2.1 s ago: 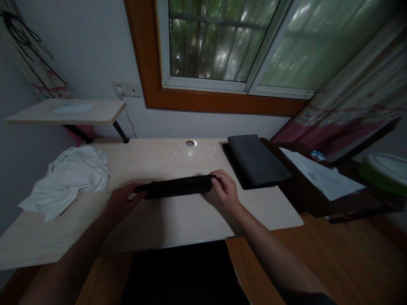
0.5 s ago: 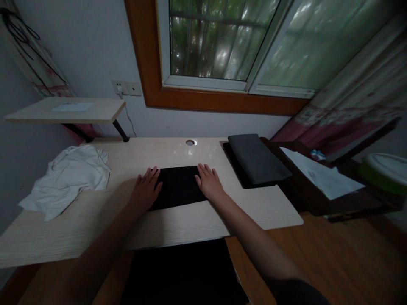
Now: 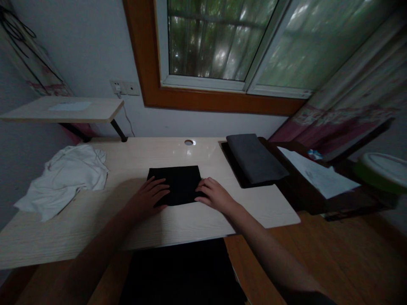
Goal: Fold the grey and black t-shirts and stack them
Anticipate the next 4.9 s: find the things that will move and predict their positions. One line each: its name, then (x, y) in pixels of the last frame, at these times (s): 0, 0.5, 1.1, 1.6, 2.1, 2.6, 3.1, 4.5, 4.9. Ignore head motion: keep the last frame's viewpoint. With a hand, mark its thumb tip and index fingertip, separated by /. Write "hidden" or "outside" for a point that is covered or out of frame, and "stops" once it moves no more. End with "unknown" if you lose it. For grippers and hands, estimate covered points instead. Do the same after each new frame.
black t-shirt: (176, 185) (175, 176) (174, 177) (173, 178) (174, 179) stops
left hand: (165, 204)/(171, 194) (150, 188)/(156, 184) (148, 192)/(153, 192) (144, 193)/(148, 191) (152, 200)/(153, 203) (153, 199)/(154, 206) (158, 190)/(163, 187) (154, 177)/(156, 168) (152, 176)/(155, 165)
right hand: (196, 199)/(195, 191) (199, 191)/(195, 190) (203, 192)/(198, 191) (197, 197)/(196, 193) (203, 186)/(202, 185) (205, 187)/(203, 186) (202, 187)/(198, 185) (191, 171)/(192, 162) (193, 174)/(190, 170)

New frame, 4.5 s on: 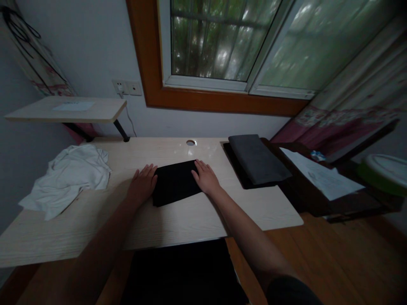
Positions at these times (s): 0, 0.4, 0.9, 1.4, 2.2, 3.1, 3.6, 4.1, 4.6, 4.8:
black t-shirt: (176, 182) (176, 182) (172, 179) (181, 173) (184, 178) (182, 180) stops
left hand: (156, 177)/(158, 168) (154, 176)/(157, 165) (148, 175)/(155, 168) (157, 184)/(164, 182) (164, 185)/(172, 184) (162, 179)/(168, 174) stops
right hand: (193, 171)/(194, 162) (196, 174)/(192, 170) (181, 194)/(183, 192) (201, 172)/(197, 168) (203, 169)/(201, 168) (198, 168)/(194, 164) (172, 178)/(175, 166) (187, 173)/(189, 163) (169, 173)/(168, 163) (167, 173)/(168, 163)

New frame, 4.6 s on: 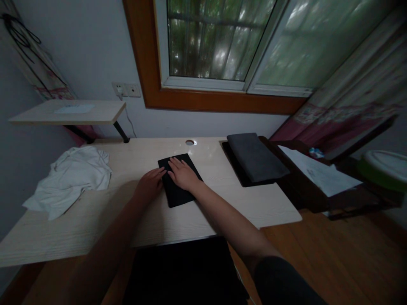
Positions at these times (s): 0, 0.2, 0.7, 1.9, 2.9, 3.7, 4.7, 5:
left hand: (160, 181)/(168, 171) (160, 181)/(168, 172) (161, 181)/(168, 171) (159, 181)/(168, 170) (162, 186)/(176, 185) (161, 187)/(174, 185) (167, 184)/(172, 181) (167, 184)/(173, 178)
right hand: (169, 173)/(167, 163) (167, 172)/(167, 163) (185, 165)/(186, 157) (181, 180)/(186, 166) (178, 171)/(173, 162) (190, 166)/(191, 158) (199, 180)/(197, 170) (204, 179)/(201, 169)

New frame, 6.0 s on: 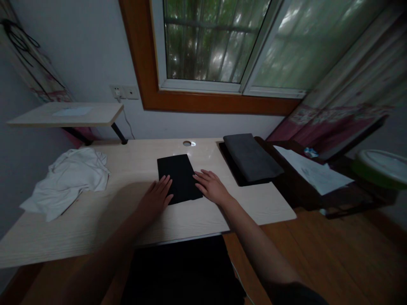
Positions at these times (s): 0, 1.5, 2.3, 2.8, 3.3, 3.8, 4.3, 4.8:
left hand: (171, 196)/(173, 182) (154, 204)/(170, 197) (156, 186)/(158, 177) (165, 166)/(159, 159) unknown
right hand: (197, 185)/(193, 177) (193, 181)/(192, 170) (197, 188)/(191, 178) (197, 190)/(192, 179) (198, 195)/(191, 182) (190, 177)/(192, 165) (185, 175)/(186, 167) (186, 172)/(186, 169)

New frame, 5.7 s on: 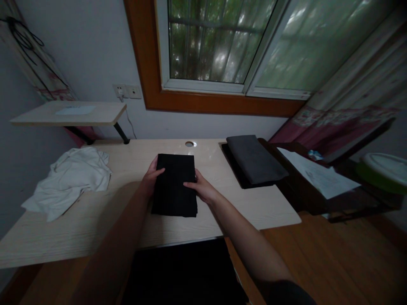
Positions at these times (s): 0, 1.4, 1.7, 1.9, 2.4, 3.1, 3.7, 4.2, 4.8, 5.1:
black t-shirt: (174, 184) (256, 153) stops
left hand: (166, 168)/(162, 153) (167, 169)/(168, 160) (168, 169)/(169, 162) stops
right hand: (184, 185)/(187, 169) (261, 147)/(268, 136) (263, 149)/(271, 146) (263, 148)/(273, 147) (230, 149)/(231, 142) (259, 156)/(265, 151) (233, 148)/(235, 142) (231, 145)/(234, 138) (207, 164)/(205, 151) (225, 162)/(227, 150)

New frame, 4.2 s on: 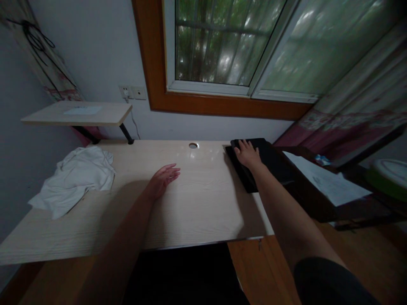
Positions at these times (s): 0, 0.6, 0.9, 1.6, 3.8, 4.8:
white garment: (86, 169) (86, 169) (86, 169) (86, 169) hidden (182, 179)
right hand: (236, 147)/(239, 141) (211, 166)/(210, 154) (229, 165)/(232, 153) (209, 180)/(206, 173) (211, 180)/(207, 173) (204, 183)/(204, 172)

